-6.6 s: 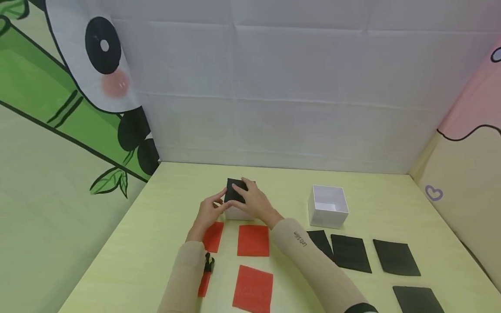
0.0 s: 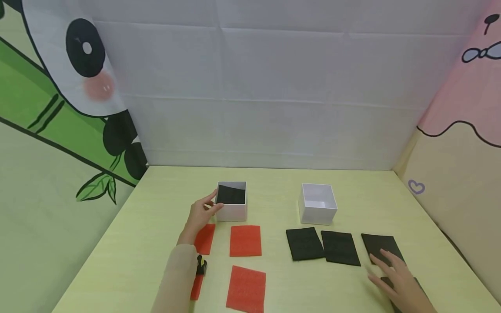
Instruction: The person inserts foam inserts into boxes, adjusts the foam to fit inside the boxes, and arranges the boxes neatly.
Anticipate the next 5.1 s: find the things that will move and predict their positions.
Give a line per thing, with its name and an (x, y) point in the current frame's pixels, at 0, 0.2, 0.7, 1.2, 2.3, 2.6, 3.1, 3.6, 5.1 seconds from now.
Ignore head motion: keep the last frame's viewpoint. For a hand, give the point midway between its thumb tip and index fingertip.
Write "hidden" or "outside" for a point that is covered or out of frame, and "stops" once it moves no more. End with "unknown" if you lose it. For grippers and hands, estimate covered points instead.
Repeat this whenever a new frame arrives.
black foam square: (393, 296) (393, 296) (393, 296) (409, 300) (414, 267) (413, 267) (413, 267) hidden (366, 217)
right hand: (360, 265) (365, 269) (381, 288) (389, 297) (391, 282) stops

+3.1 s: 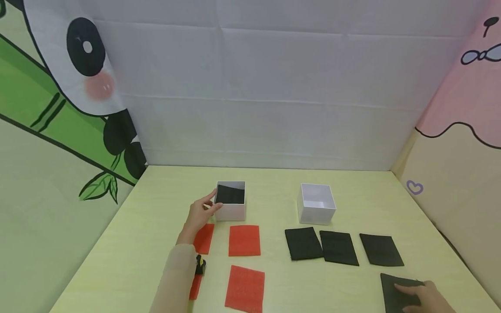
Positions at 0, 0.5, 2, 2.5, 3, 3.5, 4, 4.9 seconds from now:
black foam square: (401, 295) hidden (342, 255) (330, 248) (311, 237) (294, 226) (275, 213) (257, 195)

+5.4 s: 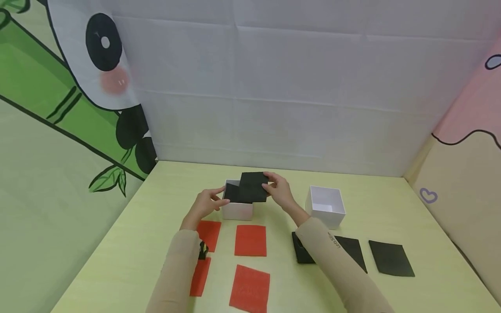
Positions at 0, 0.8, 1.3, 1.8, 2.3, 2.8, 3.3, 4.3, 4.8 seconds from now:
black foam square: (253, 187) (241, 186) (239, 185) (239, 187) stops
right hand: (255, 179) (244, 177) (245, 177) (244, 180) (243, 182) (225, 195) (222, 205) (219, 198) (218, 194)

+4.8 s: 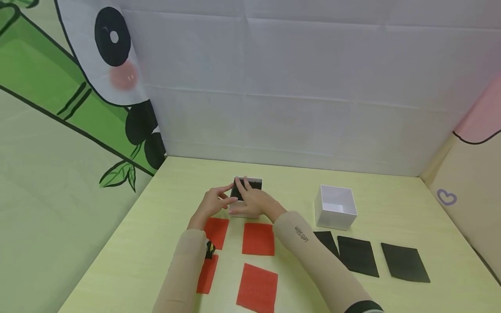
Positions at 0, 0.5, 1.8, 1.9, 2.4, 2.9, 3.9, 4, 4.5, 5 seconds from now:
black foam square: (328, 241) (328, 241) (328, 241) (328, 241) (328, 241) (328, 241) (328, 241) (328, 241) (328, 241) (319, 249)
right hand: (226, 194) (226, 198) (231, 199) (233, 199) (244, 200) (256, 205) (287, 230) (291, 233) (307, 246) (310, 250)

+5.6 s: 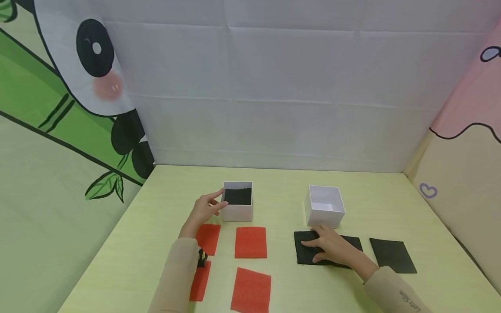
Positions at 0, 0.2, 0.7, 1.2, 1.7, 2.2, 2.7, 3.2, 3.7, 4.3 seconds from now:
black foam square: (311, 248) (312, 248) (311, 248) (307, 244) (300, 238) (290, 231) (277, 222) (266, 208) (255, 192) (238, 187)
right hand: (299, 251) (299, 251) (306, 241) (306, 234) (300, 226) (291, 217) (284, 211) (274, 199) (264, 185) (246, 180)

